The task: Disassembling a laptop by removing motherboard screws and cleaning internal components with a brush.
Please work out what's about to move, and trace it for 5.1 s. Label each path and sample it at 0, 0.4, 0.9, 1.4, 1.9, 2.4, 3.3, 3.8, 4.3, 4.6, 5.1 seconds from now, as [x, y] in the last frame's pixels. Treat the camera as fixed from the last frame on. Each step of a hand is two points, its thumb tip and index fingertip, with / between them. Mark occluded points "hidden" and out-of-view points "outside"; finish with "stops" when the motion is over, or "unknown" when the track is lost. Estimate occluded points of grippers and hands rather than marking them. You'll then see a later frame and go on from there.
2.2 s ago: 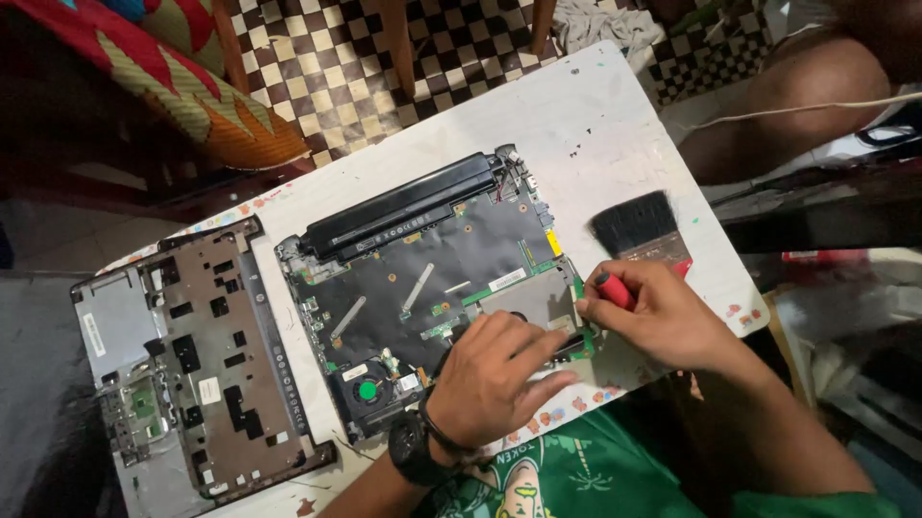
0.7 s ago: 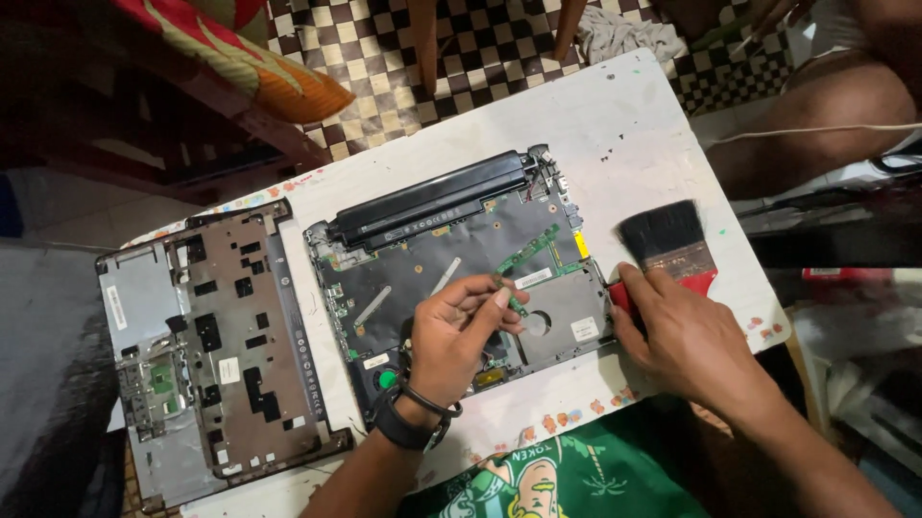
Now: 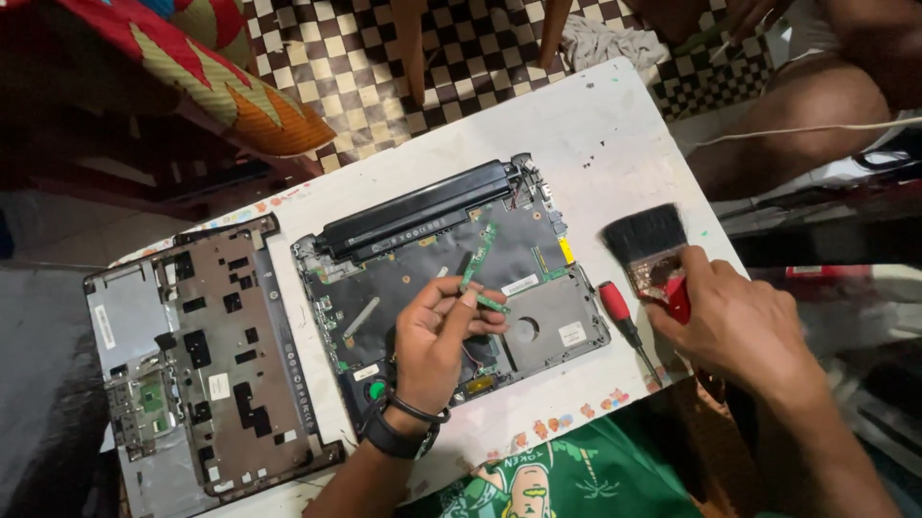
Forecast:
red-handled paintbrush: [661, 273] [667, 255] [607, 276] [590, 261] [580, 270] [539, 281] [556, 247] [562, 265] [550, 272] [638, 249] [617, 239]
small green L-shaped circuit board: [470, 276] [480, 277] [493, 284] [477, 276] [460, 270] [464, 272] [472, 276] [466, 271] [458, 269] [470, 276] [489, 288]
left hand: [472, 294]/[484, 292] [468, 294]/[490, 289] [480, 305]/[492, 290] [466, 297]/[484, 287] [450, 294]/[469, 279] [462, 300]/[474, 279] [459, 297]/[473, 285] [454, 295]/[466, 280] [444, 293]/[455, 278] [484, 313]/[483, 296] [492, 317]/[480, 292]
right hand: [647, 314]/[691, 268] [680, 308]/[702, 242] [643, 329]/[625, 254] [624, 316]/[602, 259] [625, 330]/[591, 254] [595, 325]/[549, 271] [605, 297]/[573, 238] [599, 306]/[581, 252] [601, 305]/[577, 242] [570, 269]/[566, 248] [536, 269]/[541, 267]

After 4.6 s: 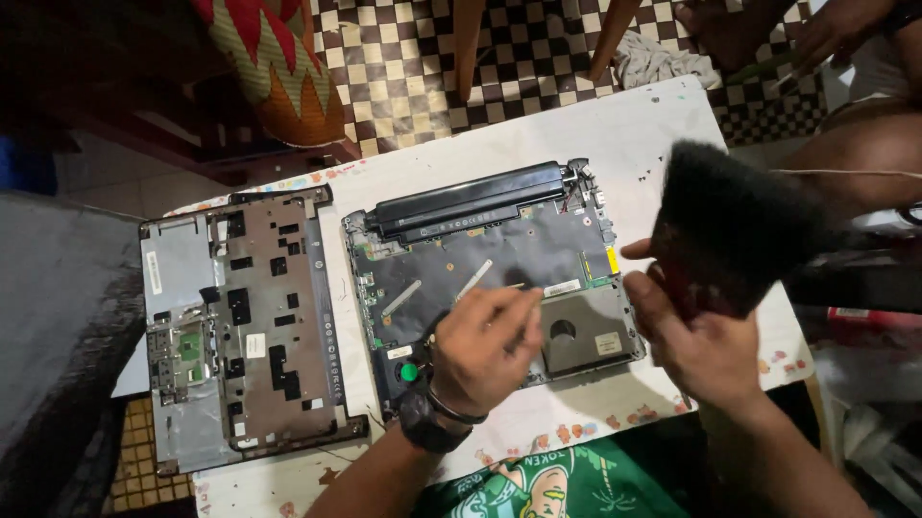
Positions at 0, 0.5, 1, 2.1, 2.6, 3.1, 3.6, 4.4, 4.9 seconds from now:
red-handled paintbrush: [709, 266] [674, 255] [579, 303] [583, 297] [588, 267] [548, 269] [588, 242] [717, 281] [689, 292]
small green L-shaped circuit board: [517, 273] [533, 288] [503, 276] [483, 270] [472, 265] [499, 293] [501, 279] [482, 265] [483, 267]
left hand: [534, 310]/[537, 293] [545, 315]/[535, 289] [507, 288]/[515, 306] [489, 283]/[507, 297] [480, 277]/[499, 291] [501, 287]/[509, 308] [506, 284]/[514, 313] [488, 276]/[498, 281] [493, 277]/[500, 281]
right hand: [631, 278]/[627, 257] [593, 274]/[596, 273] [615, 360]/[639, 234] [612, 349]/[600, 277] [623, 319]/[623, 254] [603, 331]/[599, 257] [614, 296]/[624, 229] [748, 327]/[771, 257] [707, 348]/[739, 286]

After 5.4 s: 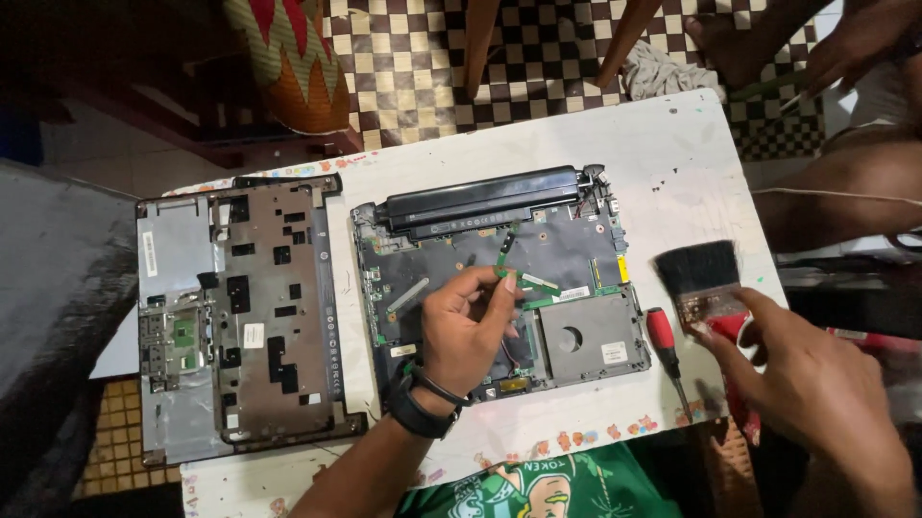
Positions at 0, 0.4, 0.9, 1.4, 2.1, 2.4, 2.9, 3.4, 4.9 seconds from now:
red-handled screwdriver: [667, 350] [665, 324] [690, 339] [612, 343] [745, 315] [766, 326] [629, 361] [687, 348] [755, 251]
small green L-shaped circuit board: [503, 269] [504, 274] [520, 284] [539, 296] [537, 293] [540, 294] [546, 298] [598, 284] [675, 217]
left hand: [511, 281]/[517, 281] [513, 285]/[521, 290] [525, 295]/[529, 311] [543, 308]/[547, 325] [537, 301]/[541, 328] [542, 302]/[545, 327] [550, 307]/[554, 329] [548, 305]/[548, 288] [553, 307]/[553, 291]
right hand: [700, 345]/[727, 300] [662, 346]/[688, 329] [675, 363]/[675, 335] [563, 347]/[582, 332] [696, 309]/[679, 303] [742, 313]/[698, 324] [578, 340]/[591, 322] [630, 331]/[629, 328] [707, 254]/[718, 240]

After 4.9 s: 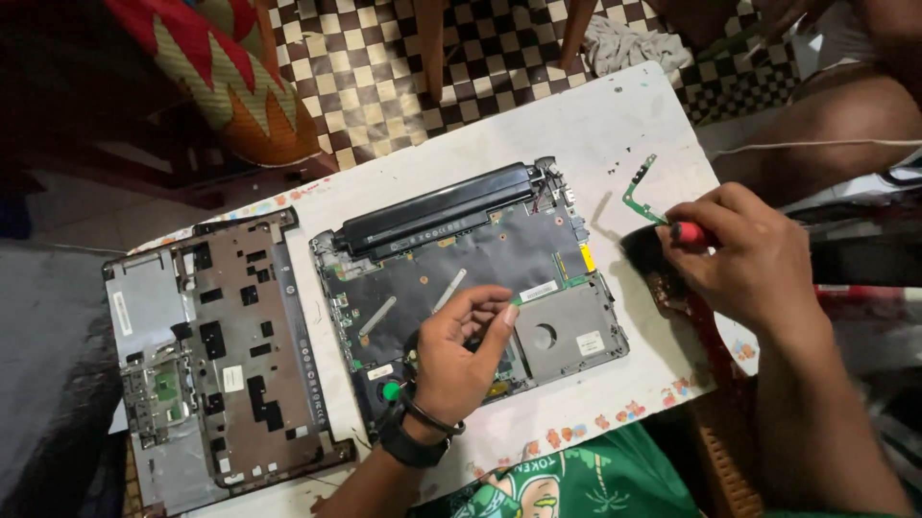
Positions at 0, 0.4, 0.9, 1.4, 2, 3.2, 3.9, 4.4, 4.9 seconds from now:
red-handled screwdriver: [689, 233] [652, 196] [652, 194] [652, 193] [647, 191] [616, 309] [695, 291] [675, 306] [669, 244]
small green L-shaped circuit board: [630, 200] [593, 181] [594, 182] [596, 182] [597, 182] [353, 324] [228, 328] stops
left hand: [511, 312]/[512, 294] [511, 311]/[512, 296] [512, 311]/[514, 298] [511, 311]/[515, 298] [512, 311]/[516, 300] [334, 314]/[356, 311] [218, 329]/[225, 349] [474, 396]/[453, 361] [501, 398]/[479, 359]
right hand: [666, 233]/[675, 217] [641, 207]/[638, 190] [637, 204]/[635, 189] [640, 203]/[637, 188] [639, 204]/[636, 184] [592, 327]/[600, 288] [670, 298]/[688, 257] [658, 322]/[660, 270] [641, 245]/[644, 237]

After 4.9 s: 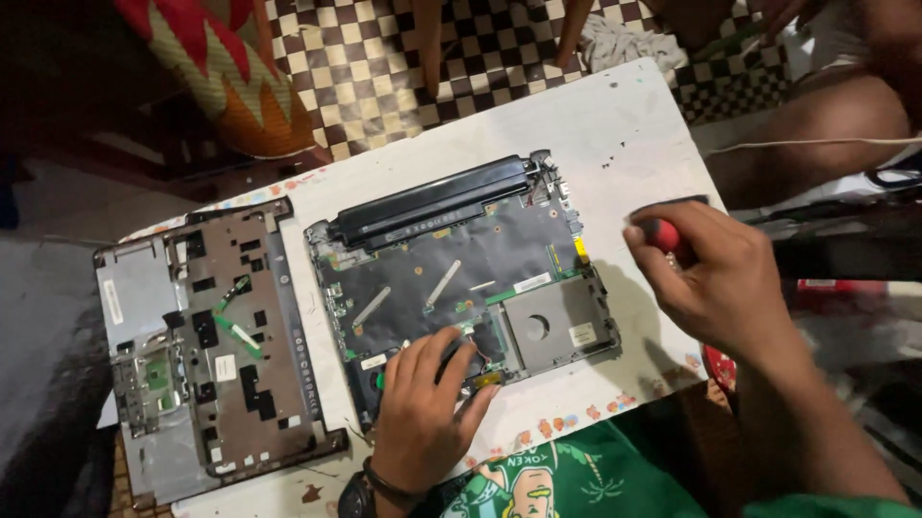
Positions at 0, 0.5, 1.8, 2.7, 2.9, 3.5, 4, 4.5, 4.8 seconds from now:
red-handled paintbrush: [668, 264] [668, 264] [668, 264] [668, 264] [689, 257] [691, 255] [629, 370] [598, 309] [576, 340]
red-handled screwdriver: [661, 235] [569, 161] [575, 166] [709, 244] [716, 265] [703, 283] [669, 390] [642, 338] [624, 359]
right hand: [634, 236]/[637, 228] [568, 171]/[545, 150] [578, 182]/[557, 167] [671, 257]/[716, 270] [662, 283]/[733, 279] [691, 313]/[709, 258] [665, 402]/[619, 374] [640, 351]/[597, 296] [619, 374]/[575, 334]

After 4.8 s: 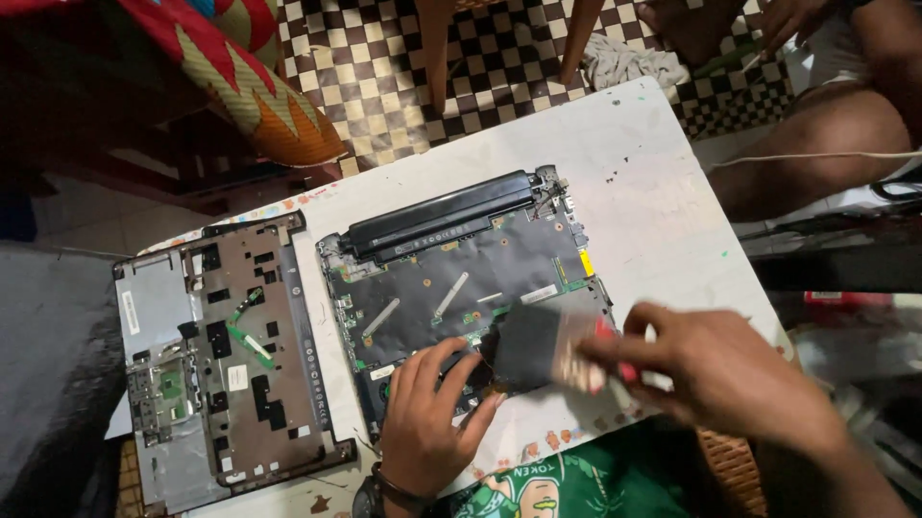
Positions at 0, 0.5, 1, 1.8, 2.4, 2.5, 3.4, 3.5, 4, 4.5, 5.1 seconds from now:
red-handled paintbrush: [579, 353] [546, 255] [541, 355] [557, 307] [558, 319] [558, 338] [541, 347] [533, 328] [570, 369] [606, 313] [631, 285]
red-handled screwdriver: [627, 371] hidden hidden [618, 335] [606, 387] [600, 372] hidden hidden hidden hidden hidden
left hand: [497, 394]/[476, 359] [498, 397]/[457, 341] [428, 375]/[412, 346] [433, 375]/[424, 348] stops
right hand: [622, 386]/[578, 346] [578, 292]/[544, 252] [581, 374]/[543, 367] [603, 353]/[573, 321] [543, 424]/[560, 348] [541, 390]/[543, 342] [568, 393]/[545, 382] [552, 374]/[539, 349] [583, 387]/[565, 381] [641, 311]/[639, 311] [665, 298]/[660, 280]

